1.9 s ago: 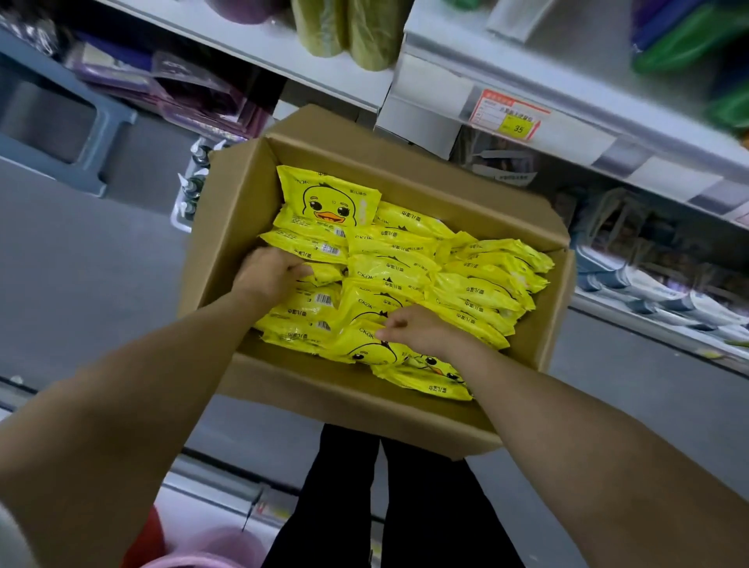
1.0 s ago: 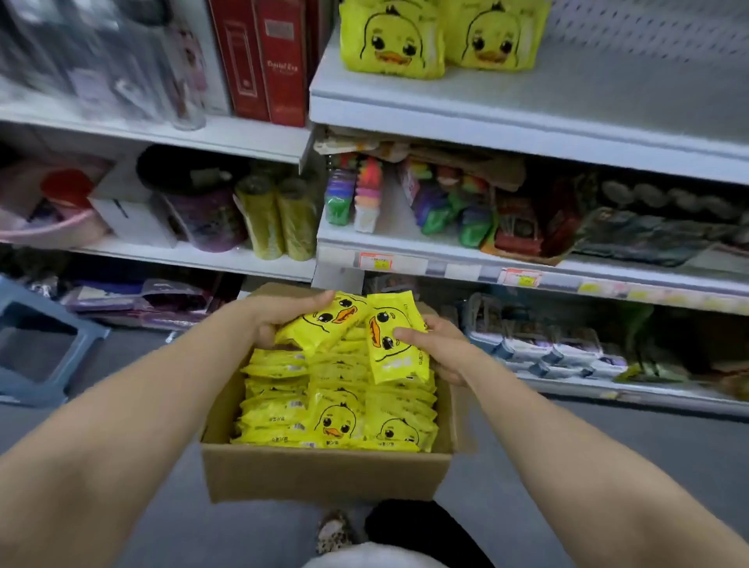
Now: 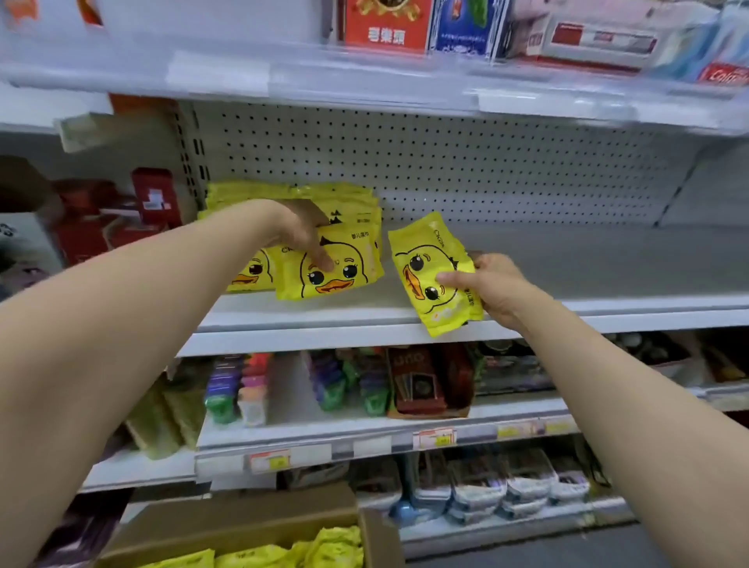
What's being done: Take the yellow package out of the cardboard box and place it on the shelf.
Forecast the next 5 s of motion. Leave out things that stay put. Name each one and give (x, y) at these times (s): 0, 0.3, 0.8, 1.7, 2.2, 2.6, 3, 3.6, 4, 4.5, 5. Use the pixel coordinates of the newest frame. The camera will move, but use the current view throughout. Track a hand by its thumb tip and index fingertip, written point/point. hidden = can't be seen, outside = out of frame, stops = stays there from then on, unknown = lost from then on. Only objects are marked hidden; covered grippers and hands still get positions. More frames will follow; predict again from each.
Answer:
yellow duck wipes pack: (329, 261) (336, 256) (338, 255) (348, 235) stops
yellow duck wipes pack: (433, 274) (439, 265) (434, 262) (372, 319) (331, 352) (312, 387) (333, 394) (335, 342) (354, 283) (346, 255) (344, 256)
left hand: (338, 269)/(327, 227) (348, 258)/(345, 226) (346, 254)/(344, 221) (341, 287)/(342, 272) (289, 322)/(284, 311) (267, 346)/(259, 341) (293, 375)/(288, 362) (306, 314)/(294, 308) (340, 298)/(332, 247) (335, 263)/(322, 228) (335, 266)/(310, 221)
right hand: (436, 283)/(439, 270) (443, 271)/(442, 256) (438, 265)/(436, 251) (378, 314)/(371, 286) (380, 327)/(384, 319) (370, 359)/(374, 356) (382, 353)/(389, 355) (382, 307)/(387, 312) (387, 250)/(393, 253) (360, 255)/(372, 222) (363, 255)/(383, 222)

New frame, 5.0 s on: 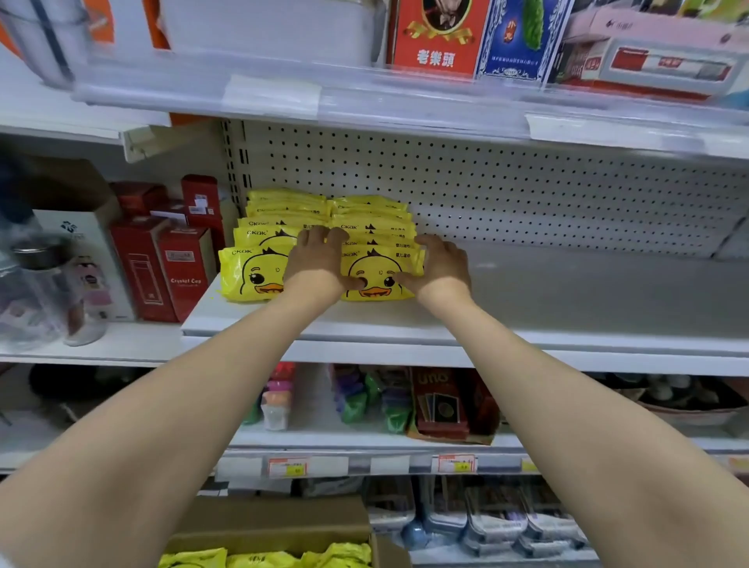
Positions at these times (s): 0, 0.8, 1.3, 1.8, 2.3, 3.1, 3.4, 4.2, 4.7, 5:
yellow duck wipes pack: hidden hidden hidden outside outside outside outside (440, 421) (504, 328) (493, 260)
yellow duck wipes pack: hidden hidden hidden outside outside outside outside (545, 416) (605, 319) (577, 268)
left hand: (364, 283)/(343, 236) (235, 477)/(221, 406) outside/(177, 567) outside outside outside (261, 562)/(253, 551) (449, 425)/(436, 408) (517, 330)/(494, 311) (501, 262)/(487, 250)
right hand: (394, 274)/(417, 240) (284, 470)/(303, 406) outside outside outside outside outside (563, 437)/(548, 411) (619, 333)/(609, 316) (587, 276)/(584, 263)

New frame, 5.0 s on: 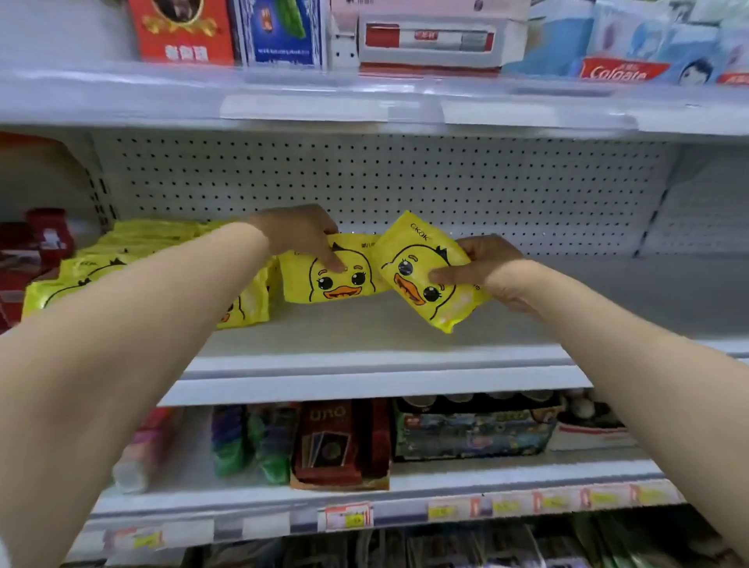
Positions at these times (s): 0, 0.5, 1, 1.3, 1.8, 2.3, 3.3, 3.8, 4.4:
yellow duck wipes pack: (334, 269) (333, 246) (329, 247) (332, 246) (335, 244) (332, 234) stops
yellow duck wipes pack: (424, 272) (430, 255) (420, 263) (418, 261) (416, 255) (422, 263) (380, 311) (363, 291) (353, 269)
left hand: (344, 272)/(333, 260) (335, 249)/(329, 236) (331, 249)/(326, 237) (335, 248)/(331, 232) (336, 241)/(333, 208) (392, 240)/(394, 250) (340, 294)/(319, 294) (344, 267)/(345, 261) (339, 243)/(339, 241)
right hand: (427, 279)/(432, 266) (427, 260)/(432, 250) (420, 268)/(423, 259) (419, 265)/(423, 255) (417, 260)/(419, 250) (430, 262)/(427, 246) (415, 304)/(414, 268) (393, 265)/(388, 259) (370, 262)/(369, 247)

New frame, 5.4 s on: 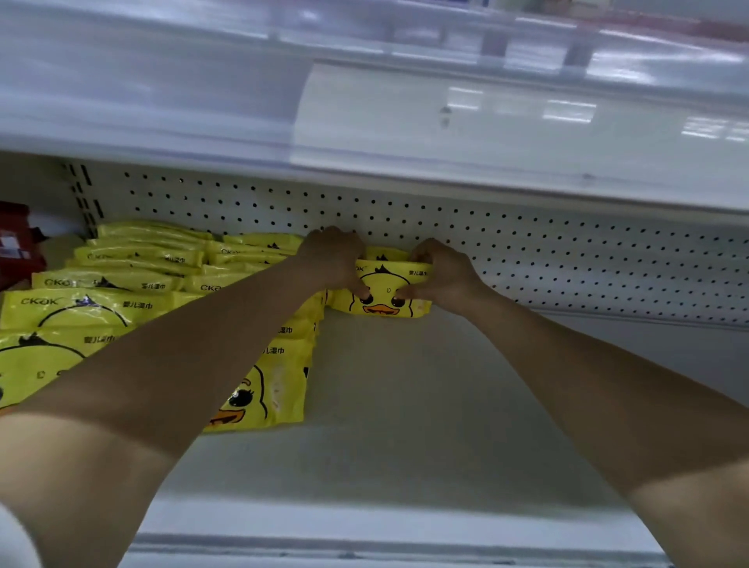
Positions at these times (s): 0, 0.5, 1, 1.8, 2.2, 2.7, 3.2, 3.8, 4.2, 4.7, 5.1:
yellow duck wipes pack: (382, 289) (379, 286) (388, 262) stops
left hand: (376, 299)/(360, 265) (369, 291)/(352, 242) (380, 344)/(360, 267) outside outside outside outside outside outside outside outside
right hand: (397, 300)/(410, 263) (395, 293)/(414, 254) (434, 344)/(445, 273) outside outside outside outside outside outside outside outside

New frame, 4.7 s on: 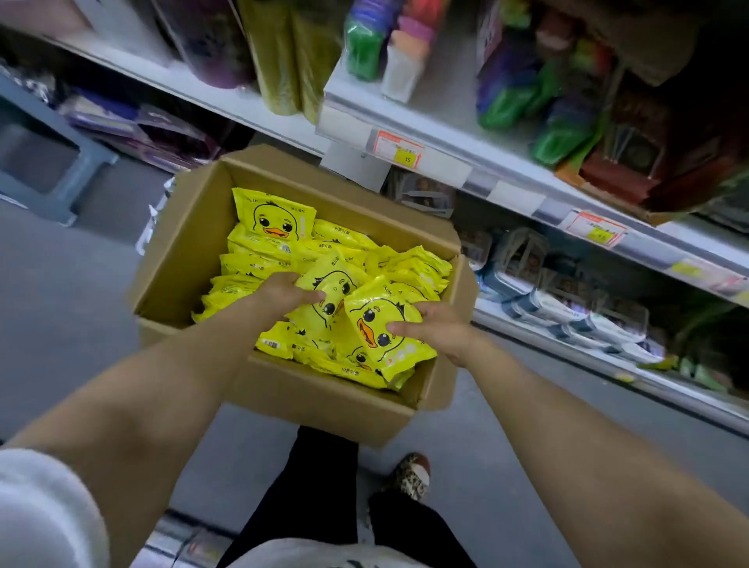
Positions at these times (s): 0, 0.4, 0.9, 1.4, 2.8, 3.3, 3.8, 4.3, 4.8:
yellow duck wipes pack: (385, 327) (498, 344) (694, 254) outside outside outside outside outside outside
yellow duck wipes pack: (326, 293) (407, 310) (600, 180) outside outside outside outside stops
left hand: (326, 292)/(295, 274) (420, 315)/(368, 284) (615, 195)/(576, 171) outside outside outside outside outside outside
right hand: (393, 328)/(397, 314) (508, 359)/(516, 300) (682, 255)/(742, 228) outside outside outside outside outside outside

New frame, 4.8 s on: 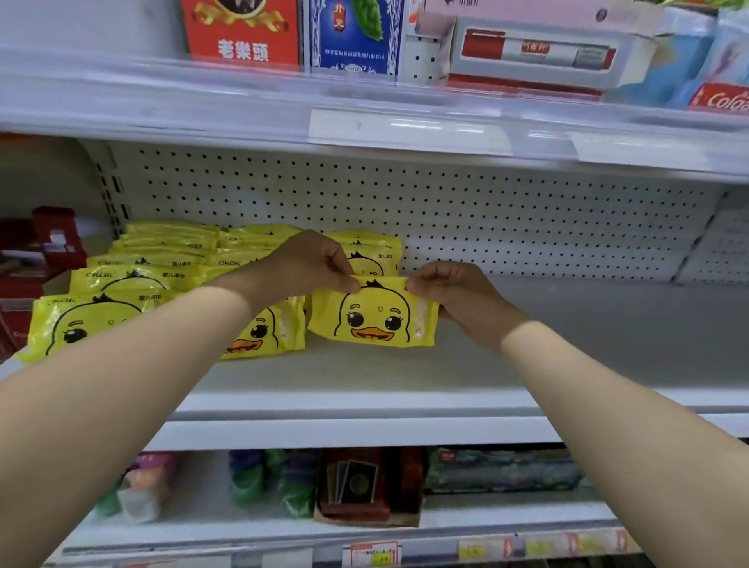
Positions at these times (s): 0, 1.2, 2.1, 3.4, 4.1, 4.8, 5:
yellow duck wipes pack: (373, 313) (356, 274) (345, 296) stops
yellow duck wipes pack: outside outside outside outside outside outside (263, 563)
left hand: (361, 290)/(351, 281) (322, 276)/(318, 224) outside outside outside outside outside
right hand: (407, 289)/(409, 281) (372, 281)/(394, 238) outside/(57, 475) outside outside outside outside

